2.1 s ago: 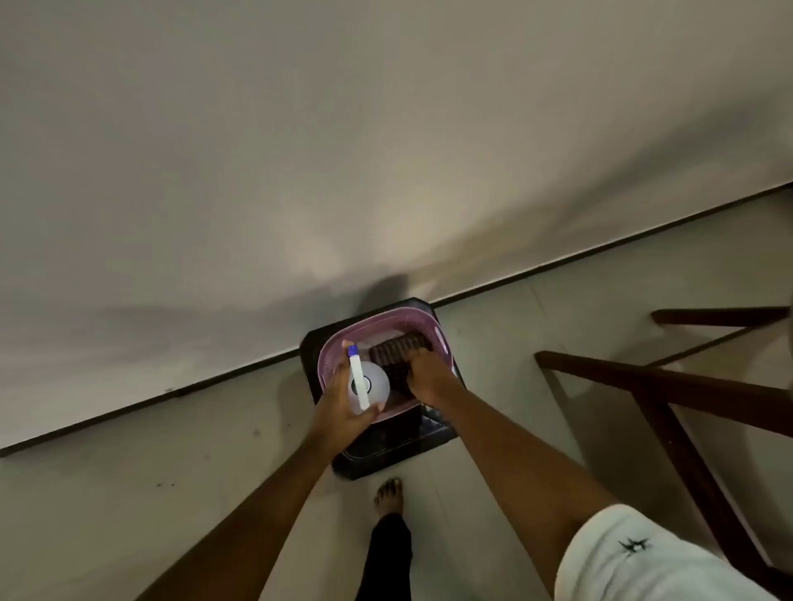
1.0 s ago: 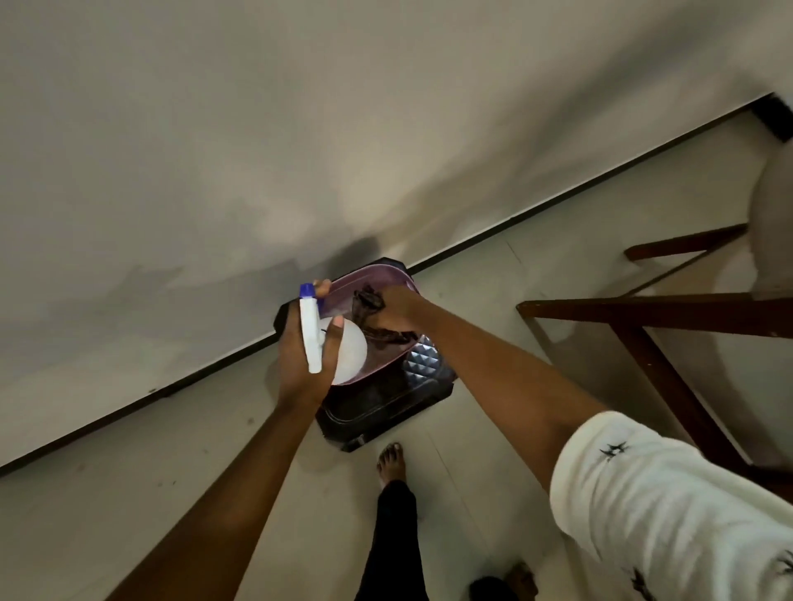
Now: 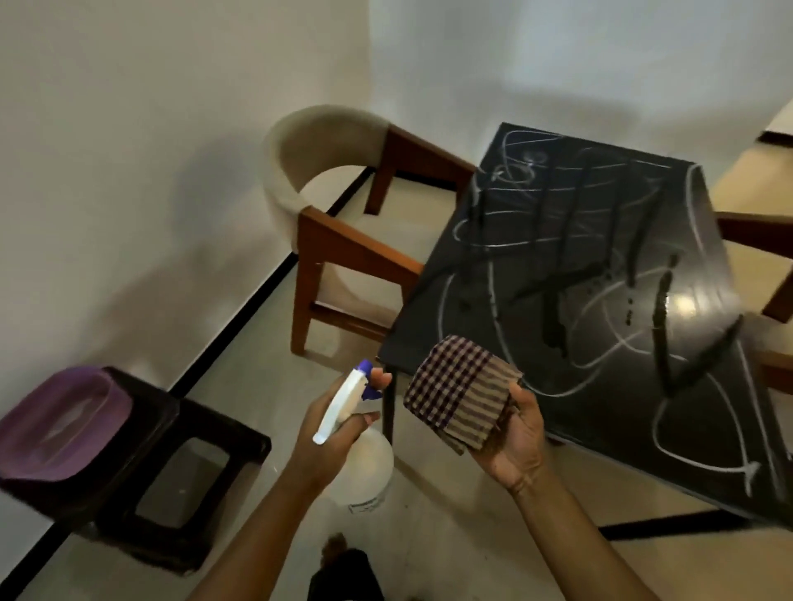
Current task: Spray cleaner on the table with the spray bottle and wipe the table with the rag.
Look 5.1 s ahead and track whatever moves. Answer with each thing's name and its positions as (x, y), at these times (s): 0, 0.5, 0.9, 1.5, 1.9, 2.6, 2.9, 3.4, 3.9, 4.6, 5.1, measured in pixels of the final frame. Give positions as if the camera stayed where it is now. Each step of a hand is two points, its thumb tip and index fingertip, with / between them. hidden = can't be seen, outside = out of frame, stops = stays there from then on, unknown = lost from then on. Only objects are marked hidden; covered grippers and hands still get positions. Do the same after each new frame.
white spray bottle with blue nozzle: (356, 446) (376, 424) (355, 430) (365, 395) (362, 386) (365, 371) (380, 358) (377, 365) (379, 369) (393, 343) (391, 334)
folded checkered rag: (461, 392) (531, 337) (544, 318) (416, 358) (417, 327) (440, 352) (426, 291) (436, 359) (453, 373) (460, 336) (432, 270)
left hand: (370, 412)/(368, 376) (393, 385)/(402, 363) (388, 385)/(391, 379) (376, 365)/(374, 347) (366, 364)/(367, 339) (367, 344)/(355, 328) (382, 334)/(368, 313) (378, 338)/(366, 323) (379, 342)/(366, 326) (392, 319)/(381, 298) (391, 305)/(375, 291)
right hand: (506, 387)/(463, 363) (535, 341)/(532, 327) (539, 317)/(542, 310) (397, 394)/(387, 353) (397, 359)/(385, 329) (431, 388)/(412, 361) (405, 307)/(400, 285) (430, 391)/(410, 367) (446, 407)/(427, 383) (444, 355)/(434, 328) (413, 279)/(412, 259)

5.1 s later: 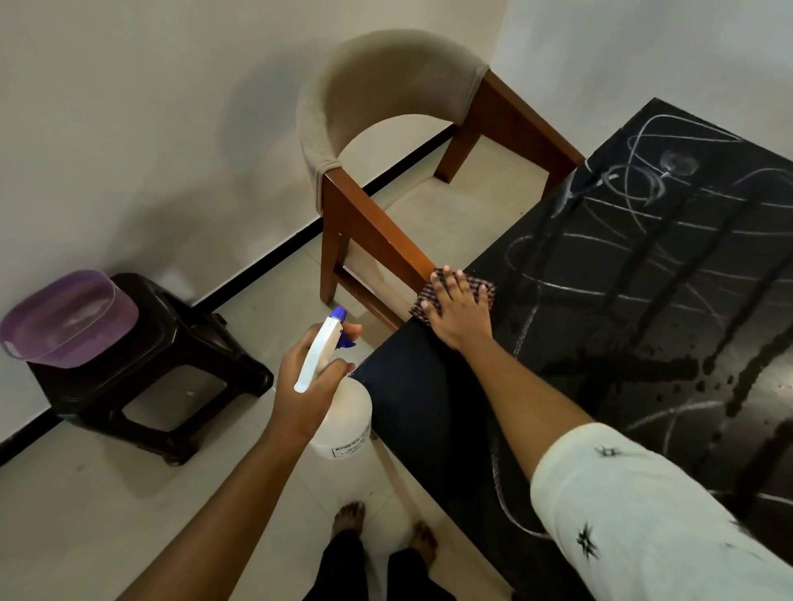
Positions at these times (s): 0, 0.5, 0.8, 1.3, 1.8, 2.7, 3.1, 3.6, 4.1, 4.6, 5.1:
white spray bottle with blue nozzle: (335, 393) (341, 393) (341, 417) (366, 455) (378, 518) outside outside outside outside outside outside
folded checkered rag: (454, 297) (450, 365) (451, 355) (470, 411) (504, 531) (553, 570) (549, 453) (593, 587) (596, 539) outside outside
left hand: (348, 356)/(343, 324) (354, 358)/(349, 323) (350, 381)/(337, 344) (374, 418)/(368, 384) (399, 474)/(393, 443) (452, 600)/(439, 533) outside/(479, 548) outside/(506, 568) outside outside outside
right hand: (425, 302)/(437, 273) (420, 373)/(430, 331) (418, 365)/(429, 325) (437, 422)/(445, 377) (468, 557)/(474, 498) (511, 590)/(518, 513) (510, 466)/(518, 415) outside/(551, 536) (549, 591)/(556, 493) outside outside

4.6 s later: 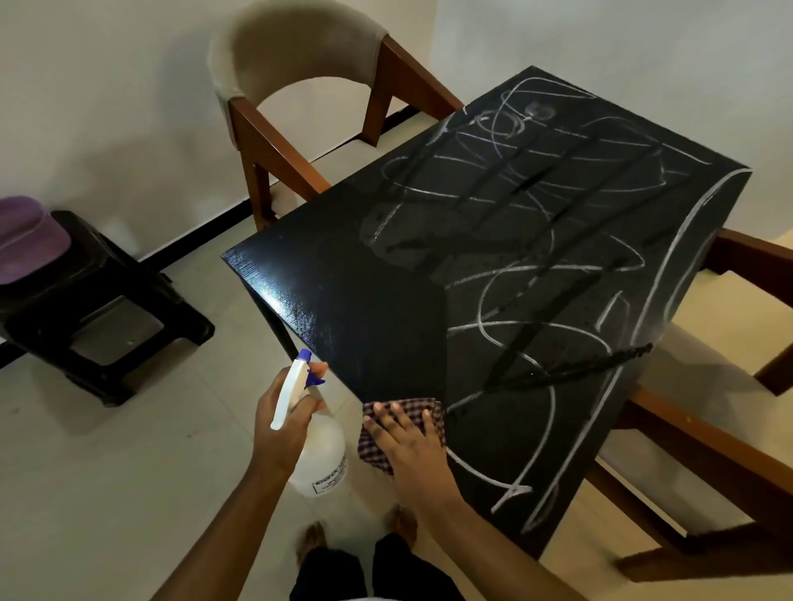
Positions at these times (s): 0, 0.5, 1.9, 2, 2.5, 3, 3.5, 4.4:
white spray bottle with blue nozzle: (310, 430) (303, 496) (412, 565) (411, 549) (408, 537) (419, 534) (435, 527) (423, 498)
folded checkered rag: (401, 434) (424, 460) (510, 417) (481, 458) (459, 387) (503, 506) (525, 502) (542, 475)
left hand: (320, 395)/(319, 368) (324, 458)/(341, 422) (419, 521)/(415, 490) (408, 509)/(409, 474) (395, 498)/(388, 457) (412, 490)/(413, 457) (427, 483)/(428, 449) (412, 458)/(413, 427)
right hand: (382, 450)/(366, 405) (406, 441)/(399, 418) (508, 440)/(488, 392) (484, 508)/(452, 462) (443, 423)/(427, 375) (500, 544)/(468, 507) (518, 544)/(491, 494) (532, 511)/(505, 465)

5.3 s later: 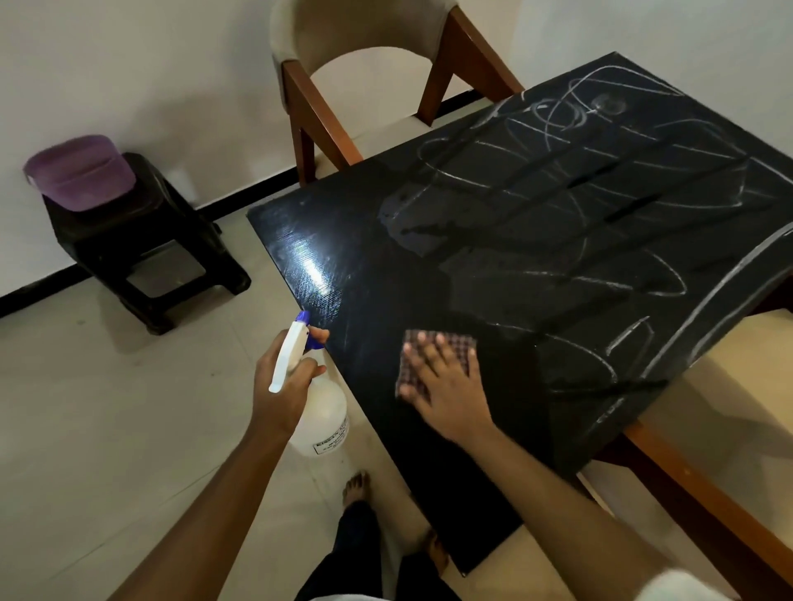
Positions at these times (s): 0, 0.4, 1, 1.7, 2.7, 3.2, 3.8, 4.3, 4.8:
white spray bottle with blue nozzle: (311, 393) (299, 385) (274, 373) (265, 355) (357, 434) (390, 464) (437, 482) (465, 495) (469, 485)
folded checkered rag: (436, 364) (424, 378) (383, 298) (356, 278) (465, 401) (535, 410) (549, 452) (555, 404) (616, 513)
left hand: (318, 357)/(320, 330) (307, 352)/(310, 326) (278, 341)/(285, 309) (271, 328)/(284, 302) (371, 398)/(383, 374) (403, 424)/(418, 393) (448, 435)/(463, 402) (477, 448)/(490, 413) (500, 429)/(520, 403)
right hand: (406, 385)/(410, 344) (389, 397)/(400, 358) (350, 311)/(359, 279) (322, 287)/(334, 256) (425, 418)/(438, 372) (498, 428)/(510, 381) (511, 477)/(515, 420) (519, 429)/(526, 377) (614, 481)/(595, 460)

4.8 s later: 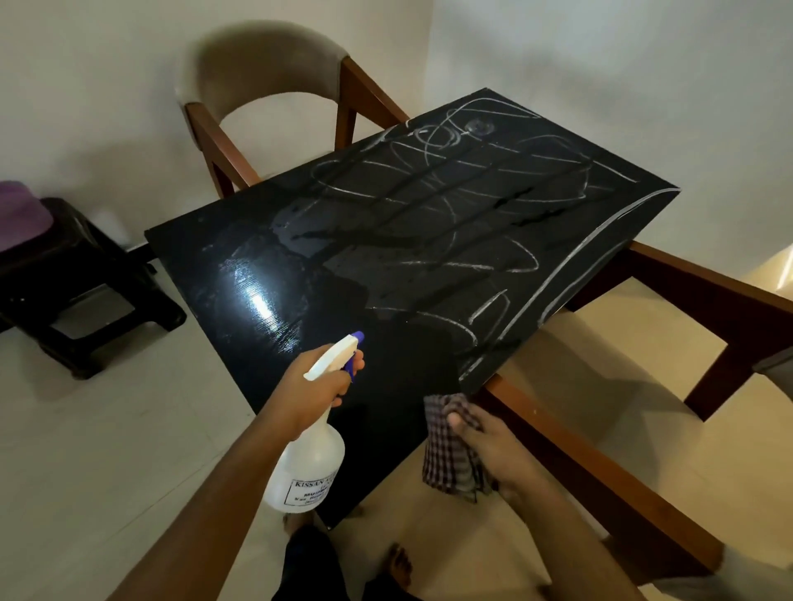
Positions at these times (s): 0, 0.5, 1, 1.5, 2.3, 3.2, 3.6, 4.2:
white spray bottle with blue nozzle: (312, 431) (297, 416) (256, 334) (242, 282) (223, 234) (218, 224) (201, 213) (190, 194)
folded checkered rag: (455, 446) (521, 357) (410, 342) (378, 338) (343, 284) (333, 223) (300, 257) (279, 253)
left hand: (342, 379)/(359, 356) (332, 347)/(336, 359) (248, 302)/(258, 279) (242, 258)/(245, 242) (227, 211)/(223, 197) (224, 206)/(211, 188) (195, 188)/(189, 179) (188, 168)/(178, 153)
right hand: (448, 416)/(443, 406) (521, 341)/(528, 328) (385, 369)/(381, 331) (353, 357)/(349, 331) (316, 296)/(319, 271) (305, 228)/(316, 209) (273, 270)/(277, 246) (252, 269)/(253, 246)

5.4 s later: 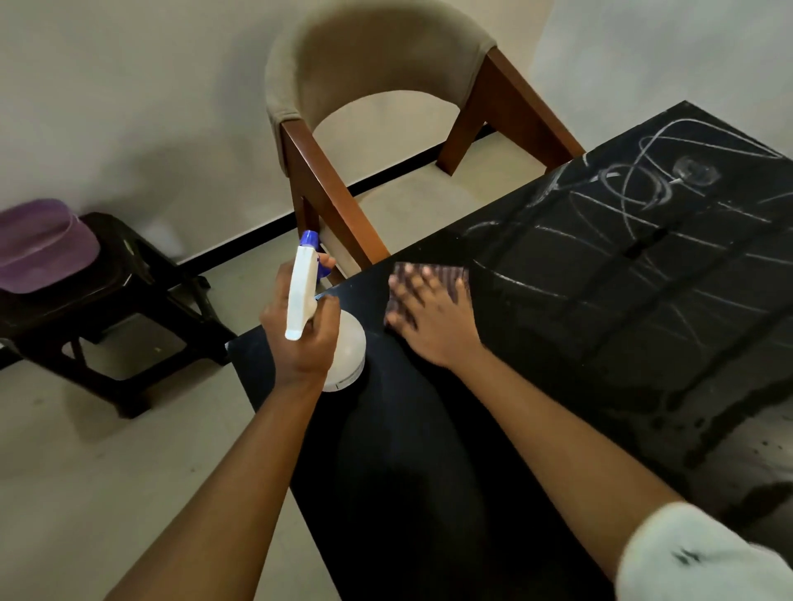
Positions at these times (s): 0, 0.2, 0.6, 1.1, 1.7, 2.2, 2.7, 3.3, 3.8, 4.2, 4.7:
white spray bottle with blue nozzle: (325, 323) (327, 320) (327, 324) (328, 323) (376, 374) (534, 546) (584, 561) (579, 550) (570, 536) (593, 559) outside
folded checkered rag: (429, 297) (428, 318) (445, 262) (482, 287) (544, 371) (633, 563) (650, 489) (687, 447) outside outside outside
left hand: (329, 283)/(312, 256) (331, 279)/(311, 253) (332, 284)/(308, 258) (332, 284)/(306, 255) (382, 335)/(361, 298) (541, 487)/(559, 445) (576, 492)/(638, 473) (585, 496)/(603, 455) (576, 475)/(597, 440) (589, 478)/(650, 472) outside
right hand: (392, 310)/(396, 273) (394, 333)/(393, 295) (407, 272)/(415, 242) (444, 294)/(456, 260) (502, 388)/(507, 341) outside/(571, 518) (603, 515)/(602, 444) (639, 458)/(649, 401) outside outside outside

